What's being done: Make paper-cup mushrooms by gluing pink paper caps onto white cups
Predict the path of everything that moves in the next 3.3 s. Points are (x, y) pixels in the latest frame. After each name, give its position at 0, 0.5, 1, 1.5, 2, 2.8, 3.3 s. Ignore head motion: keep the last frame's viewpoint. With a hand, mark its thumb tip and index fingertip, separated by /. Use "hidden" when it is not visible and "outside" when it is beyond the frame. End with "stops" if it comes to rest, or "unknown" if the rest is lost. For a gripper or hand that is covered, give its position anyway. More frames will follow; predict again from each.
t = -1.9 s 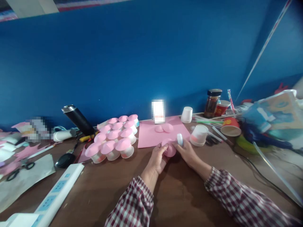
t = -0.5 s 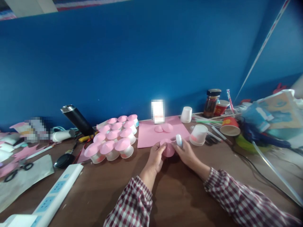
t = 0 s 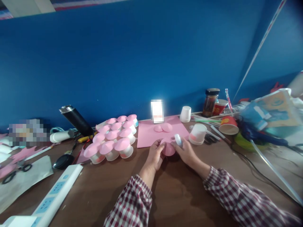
pink paper cap: (168, 147) (175, 148) (181, 152) stops
small glue tube: (178, 140) (180, 141) (177, 136) (184, 143) stops
white paper cup: (198, 133) (198, 133) (198, 133) (198, 133) (199, 131) (181, 137) (177, 152)
stack of white paper cups: (196, 139) hidden hidden hidden hidden (172, 143) (154, 130)
left hand: (167, 142)/(165, 140) (168, 143)/(163, 140) (169, 145)/(164, 141) (172, 150)/(171, 146) (178, 155)/(180, 152) (174, 145)/(174, 144) (150, 137)/(151, 136)
right hand: (171, 142)/(171, 139) (178, 142)/(179, 142) (179, 138)/(179, 138) (183, 145)/(184, 142) (190, 137)/(194, 131) (179, 138)/(183, 124) (177, 156)/(175, 140)

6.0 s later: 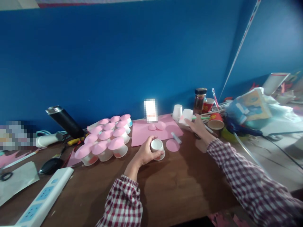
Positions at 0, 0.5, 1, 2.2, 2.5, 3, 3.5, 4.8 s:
white paper cup: (157, 149) (155, 149) (156, 150) (156, 150) (156, 150) (156, 150) (154, 146) (154, 142)
stack of white paper cups: (186, 117) (186, 124) stops
white marker with red end: hidden hidden hidden hidden (183, 157) (187, 141) (191, 136) (182, 142)
red marker cap: hidden hidden hidden (122, 171) (166, 168) hidden hidden hidden
left hand: (163, 152)/(157, 138) (160, 149)/(154, 134) (147, 134)/(143, 128) (135, 173)/(133, 179) (172, 172)/(175, 174) (173, 163)/(170, 157) (160, 150)/(148, 143) (148, 137)/(155, 137)
right hand: (185, 122)/(191, 115) (198, 125)/(199, 122) (206, 125)/(206, 124) unknown

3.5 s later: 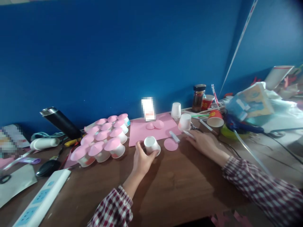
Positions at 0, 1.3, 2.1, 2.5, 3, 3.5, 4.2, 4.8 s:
white marker with red end: (189, 134) (179, 143) (176, 145) stops
left hand: (157, 150)/(145, 143) (144, 137)/(152, 136) (146, 136)/(157, 141) (148, 136)/(159, 141) (146, 137)/(158, 141) (143, 137)/(160, 140) (146, 136)/(158, 139) (146, 137)/(159, 140)
right hand: (189, 137)/(187, 132) (169, 144)/(164, 143) (167, 144)/(165, 143) (166, 144)/(164, 143) (168, 143)/(166, 142) (168, 143)/(165, 145) (168, 142)/(166, 142) (168, 142)/(165, 142)

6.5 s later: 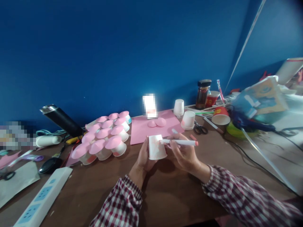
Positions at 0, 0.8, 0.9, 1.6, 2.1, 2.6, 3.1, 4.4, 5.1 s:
white marker with red end: (180, 142) (180, 142) (178, 142) (179, 143) (179, 143) (179, 144) (179, 143) (180, 137) (202, 134)
right hand: (170, 141)/(168, 141) (171, 140)/(168, 141) (171, 140)/(168, 142) (170, 142)/(168, 143) (170, 142)/(167, 141) (170, 142)/(168, 143) (171, 142)/(168, 143) (172, 135)/(170, 126) (209, 141)/(203, 135)

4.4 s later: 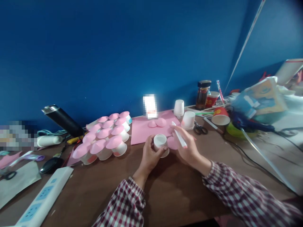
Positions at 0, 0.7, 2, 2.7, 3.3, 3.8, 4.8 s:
small glue tube: (175, 132) (175, 132) (172, 138) (169, 139) (172, 135) (168, 138) (167, 141)
white paper cup: (161, 145) (163, 149) (160, 152) stops
white marker with red end: (180, 137) (202, 134) (211, 143) stops
left hand: (167, 146)/(159, 137) (167, 148)/(162, 141) (165, 156)/(160, 144) (167, 156)/(161, 145) (168, 157)/(163, 144) stops
right hand: (173, 135)/(170, 127) (209, 141)/(203, 135) (177, 139)/(172, 139) (172, 143)/(173, 139) (178, 134)/(178, 131) (176, 139)/(173, 129) (175, 143)/(171, 129)

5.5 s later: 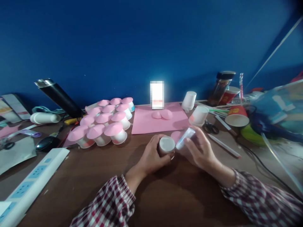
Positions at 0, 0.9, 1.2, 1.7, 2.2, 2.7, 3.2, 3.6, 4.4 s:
small glue tube: (185, 138) (187, 139) (187, 139) (187, 138) (186, 140) (191, 134) (188, 134) (185, 136) (186, 135)
left hand: (172, 154)/(169, 140) (175, 155)/(167, 140) (175, 156)/(166, 140) (176, 157)/(164, 140) (177, 157)/(162, 141) (176, 156)/(162, 142) (175, 155)/(163, 142) (174, 154)/(163, 140) (170, 150)/(164, 137)
right hand: (185, 138)/(184, 129) (184, 141)/(187, 135) (185, 140)/(187, 134) (186, 139)/(189, 135) (184, 142)/(185, 136) (189, 135)/(191, 130) (188, 133)/(189, 126) (183, 138)/(185, 131) (185, 139)/(189, 128)

